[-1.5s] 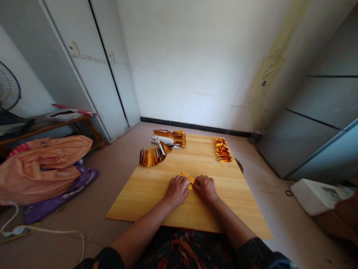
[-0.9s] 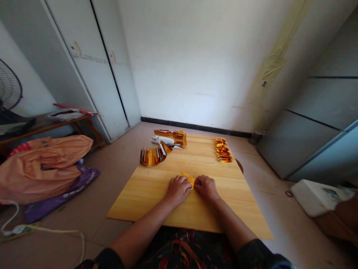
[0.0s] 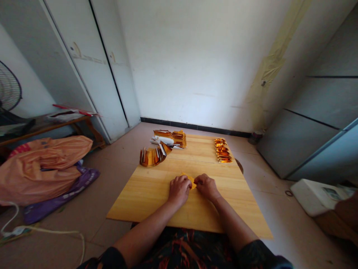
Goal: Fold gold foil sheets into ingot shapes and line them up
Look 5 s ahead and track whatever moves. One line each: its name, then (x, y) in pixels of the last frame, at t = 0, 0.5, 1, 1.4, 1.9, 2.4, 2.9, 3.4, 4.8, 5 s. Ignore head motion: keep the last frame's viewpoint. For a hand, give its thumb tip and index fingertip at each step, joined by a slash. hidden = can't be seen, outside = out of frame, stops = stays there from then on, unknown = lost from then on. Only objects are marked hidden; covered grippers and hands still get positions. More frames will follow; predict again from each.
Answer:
left hand: (188, 187)/(191, 187) (185, 183)/(186, 183) (184, 186)/(186, 187) (184, 189)/(187, 187) (185, 188)/(186, 187) (184, 186)/(185, 187) (183, 187)/(183, 190) (181, 188)/(184, 187) stops
right hand: (200, 184)/(195, 182) (192, 190)/(189, 191) (190, 189)/(187, 188) (188, 189)/(188, 187) (188, 188)/(189, 188) (188, 189)/(187, 187) (189, 182)/(189, 185) (190, 181)/(191, 184) (195, 183)/(191, 182) (196, 183)/(191, 182)

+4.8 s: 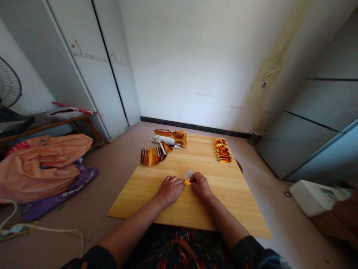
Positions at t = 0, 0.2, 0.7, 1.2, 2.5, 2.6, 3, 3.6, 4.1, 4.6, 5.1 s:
left hand: (183, 188)/(186, 186) (183, 188)/(186, 187) (187, 185)/(185, 187) (181, 181)/(182, 184) (183, 187)/(181, 186) (184, 186)/(181, 186) (183, 183)/(181, 187) (182, 188)/(184, 188) stops
right hand: (195, 183)/(191, 182) (196, 183)/(191, 181) (192, 180)/(189, 180) (188, 189)/(185, 192) (189, 186)/(190, 188) (190, 185)/(190, 187) (194, 187)/(192, 188) (193, 184)/(192, 187) (192, 182)/(193, 183) (192, 182)/(193, 182) (196, 182)/(194, 181)

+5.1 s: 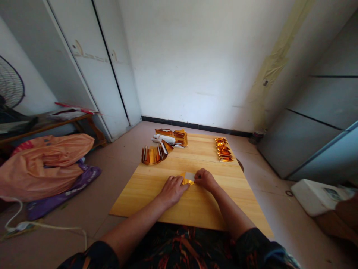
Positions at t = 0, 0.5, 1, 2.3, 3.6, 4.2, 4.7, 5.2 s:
gold foil sheet: (189, 179) (188, 179) (187, 180) (182, 180) (182, 180) (182, 180) (183, 180) (182, 183)
left hand: (186, 188)/(189, 185) (186, 188)/(189, 185) (184, 182)/(184, 182) (179, 182)/(184, 177) (178, 185)/(180, 185) stops
right hand: (197, 181)/(195, 180) (195, 183)/(194, 179) (189, 188)/(189, 190) (183, 185)/(181, 187) (182, 183)/(183, 184) (182, 183)/(183, 183) (189, 181)/(185, 181) (185, 186)/(181, 188)

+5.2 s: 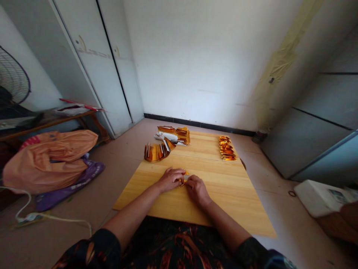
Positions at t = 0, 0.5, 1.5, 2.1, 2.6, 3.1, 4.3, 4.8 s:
gold foil sheet: (184, 181) (183, 179) (189, 175) (188, 175) (187, 174) (188, 172) stops
left hand: (181, 182)/(183, 183) (181, 182)/(183, 183) (185, 182)/(191, 179) (185, 181)/(188, 178) (185, 178)/(185, 177) (184, 170)/(186, 170) (184, 167)/(187, 166) (184, 167)/(185, 167)
right hand: (187, 184)/(183, 186) (186, 184)/(182, 186) (193, 181)/(194, 185) (192, 180)/(191, 181) (188, 180)/(191, 181) (194, 174)/(191, 175) (195, 172)/(194, 173) (195, 172)/(195, 174)

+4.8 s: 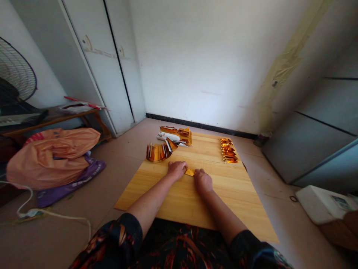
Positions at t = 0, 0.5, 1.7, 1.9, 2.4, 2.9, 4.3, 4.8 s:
right hand: (196, 174)/(196, 175) (196, 174)/(195, 175) (195, 171)/(194, 173) (189, 172)/(195, 171) (192, 174)/(195, 171) (200, 175)/(198, 175) (194, 171)/(193, 173) (196, 171)/(193, 172)

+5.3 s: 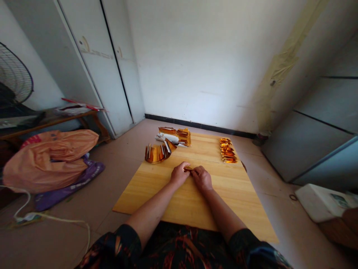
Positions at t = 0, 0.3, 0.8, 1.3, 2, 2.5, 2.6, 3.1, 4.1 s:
left hand: (187, 172)/(190, 165) (187, 172)/(191, 166) (188, 172)/(190, 166) (186, 171)/(191, 168) (186, 172)/(192, 164) (186, 170)/(189, 163) (186, 170)/(188, 163) (190, 172)/(188, 159) (189, 171)/(186, 157)

